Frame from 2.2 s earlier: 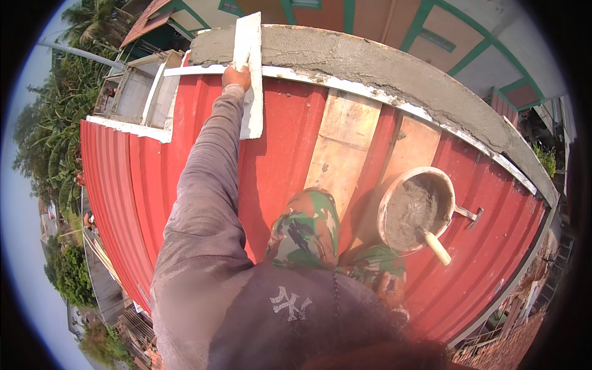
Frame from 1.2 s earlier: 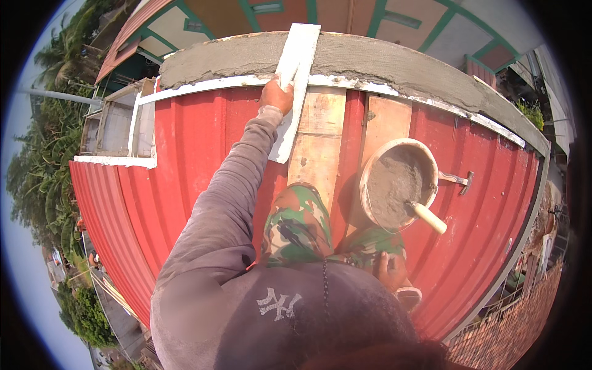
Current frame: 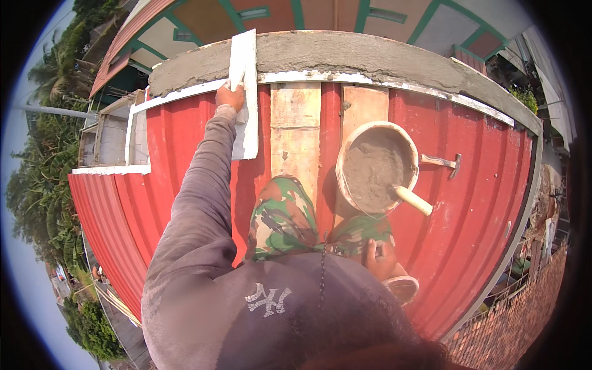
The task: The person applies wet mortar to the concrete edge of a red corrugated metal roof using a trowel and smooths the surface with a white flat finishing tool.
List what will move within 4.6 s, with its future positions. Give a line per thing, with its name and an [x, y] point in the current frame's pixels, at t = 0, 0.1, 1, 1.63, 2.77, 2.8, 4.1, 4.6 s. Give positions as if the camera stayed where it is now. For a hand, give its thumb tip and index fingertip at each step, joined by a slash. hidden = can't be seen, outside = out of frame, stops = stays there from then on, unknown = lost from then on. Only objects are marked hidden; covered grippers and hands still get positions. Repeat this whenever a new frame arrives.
white flat finishing float: [243, 93] [271, 91] [302, 84] [362, 46] [354, 66] [346, 66] [470, 116] [469, 109]
left hand: [243, 85]/[235, 83] [268, 82]/[260, 79] [303, 78]/[301, 71] [295, 135]/[273, 136] stops
right hand: [372, 242]/[374, 249] [373, 242]/[374, 249] [314, 104]/[320, 98] [349, 37]/[360, 33] [356, 68]/[370, 67] [350, 67]/[363, 65] [474, 104]/[480, 117] [469, 96]/[476, 107]

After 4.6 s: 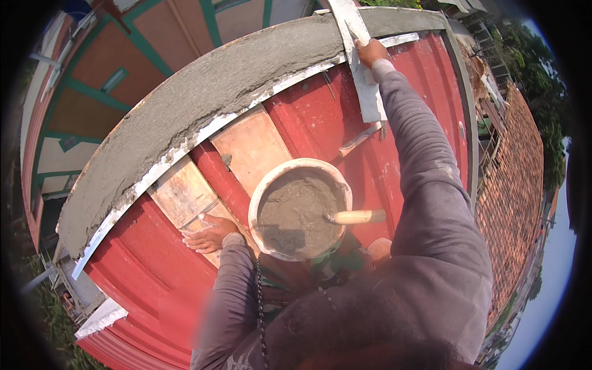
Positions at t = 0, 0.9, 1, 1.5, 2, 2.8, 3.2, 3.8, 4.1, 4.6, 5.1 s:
white flat finishing float: [360, 54] [323, 45] [346, 42] [309, 50] [342, 44] [225, 88] [179, 126] [330, 45] [389, 48] [445, 131] [412, 204]
left hand: [200, 215]/[185, 237] [202, 216]/[185, 240] [202, 216]/[185, 240] [202, 215]/[186, 239] [204, 213]/[186, 236] [206, 212]/[187, 231] [205, 212]/[186, 233] [203, 212]/[186, 237] [204, 212]/[186, 234] [201, 205]/[181, 226] [203, 212]/[186, 215]
right hand: [353, 41]/[366, 46] [323, 38]/[338, 37] [339, 31]/[353, 33] [302, 42]/[317, 43] [333, 37]/[348, 39] [216, 83]/[234, 74] [174, 130]/[189, 115] [325, 39]/[340, 37] [383, 37]/[396, 42] [454, 140]/[449, 138] [417, 220]/[418, 213]

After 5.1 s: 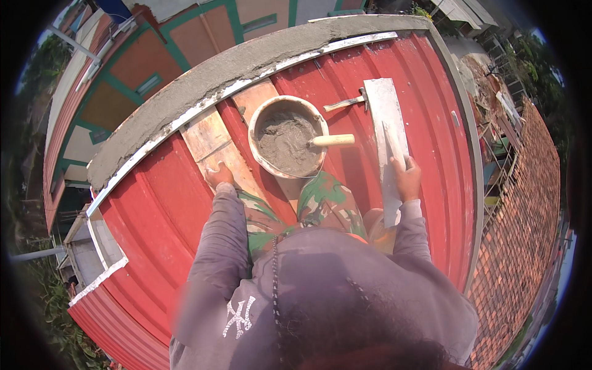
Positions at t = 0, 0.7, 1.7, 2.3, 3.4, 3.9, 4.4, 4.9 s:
white flat finishing float: [391, 148] [351, 131] [405, 264] [387, 253] [417, 269] [417, 210] [400, 150] [395, 152]
left hand: [225, 160]/[211, 164] [242, 159]/[241, 161] [242, 161]/[240, 166] [243, 160]/[242, 164] [241, 160]/[240, 163] [243, 161]/[242, 167] [238, 182]/[227, 186] [244, 183]/[230, 187]
right hand: [397, 161]/[399, 158] [351, 155]/[363, 135] [409, 280]/[411, 274] [384, 255]/[390, 253] [417, 284]/[419, 279] [415, 215]/[422, 209] [394, 149]/[400, 152] [384, 153]/[391, 154]

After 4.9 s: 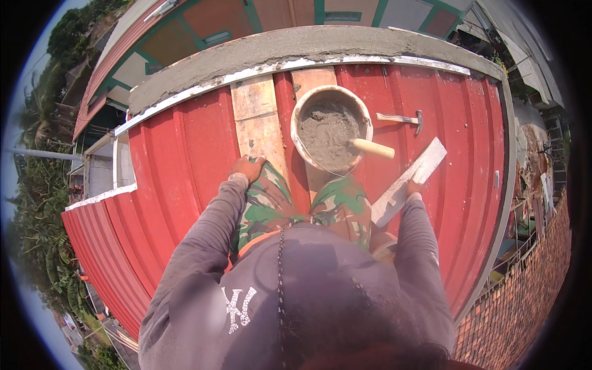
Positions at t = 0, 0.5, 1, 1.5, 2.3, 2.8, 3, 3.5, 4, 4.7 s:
white flat finishing float: [410, 181] [394, 183] stops
left hand: [254, 164]/[240, 164] [250, 163]/[235, 165] [267, 180]/[244, 165] [265, 175]/[247, 166] stops
right hand: [399, 179]/[405, 182] [379, 177]/[390, 175] [322, 201]/[334, 184] [318, 203]/[333, 181] stops

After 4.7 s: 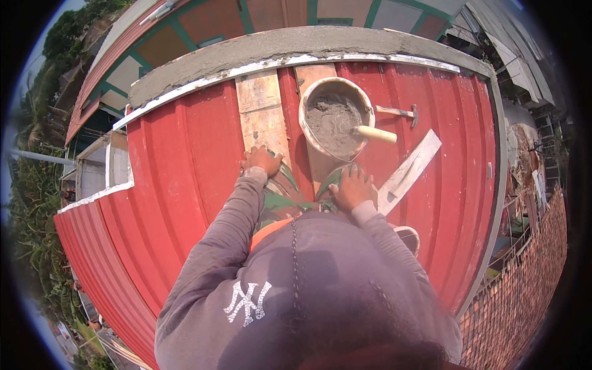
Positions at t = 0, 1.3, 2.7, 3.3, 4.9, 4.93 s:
long white straightedge strip: [272, 64] [272, 64] [276, 68] [272, 67] [264, 72] [263, 72]
left hand: [281, 157]/[262, 149] [247, 107]/[245, 110] [238, 80]/[222, 87] [244, 77]/[224, 85] [175, 101]/[171, 108] [172, 102]/[168, 109]
right hand: [333, 188]/[349, 168] [345, 181]/[352, 172] [334, 68]/[338, 77] [336, 64]/[342, 74] [348, 64]/[350, 75] [345, 64]/[347, 75]

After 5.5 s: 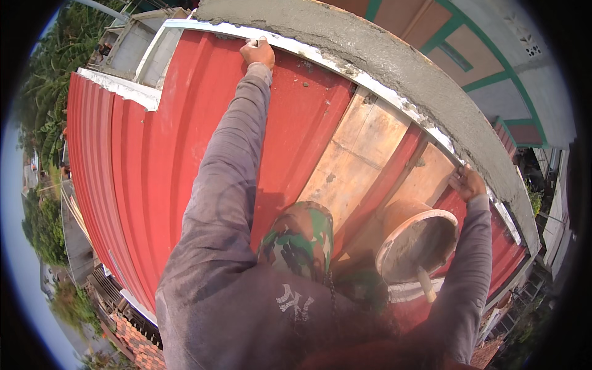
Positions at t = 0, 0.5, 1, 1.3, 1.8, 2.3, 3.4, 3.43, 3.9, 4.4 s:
long white straightedge strip: [398, 102] [396, 98] [399, 108] [399, 101] [406, 110] [387, 92] [398, 98] [397, 98] [404, 100] [404, 95]
left hand: [265, 36]/[265, 42] [268, 34]/[257, 39] [264, 35]/[257, 40] [262, 33]/[255, 40] [247, 27]/[242, 32] [256, 35]/[246, 41] [388, 98]/[336, 72] [387, 97]/[335, 71] [390, 96]/[340, 69] [390, 95]/[336, 64]
right hand: [467, 164]/[459, 167] [466, 163]/[457, 169] [456, 158]/[451, 161] [456, 152]/[453, 155] [443, 154]/[451, 152] [439, 147]/[444, 147] [462, 152]/[455, 154] [461, 150]/[454, 152] [481, 185]/[472, 184] [436, 333]/[430, 329]

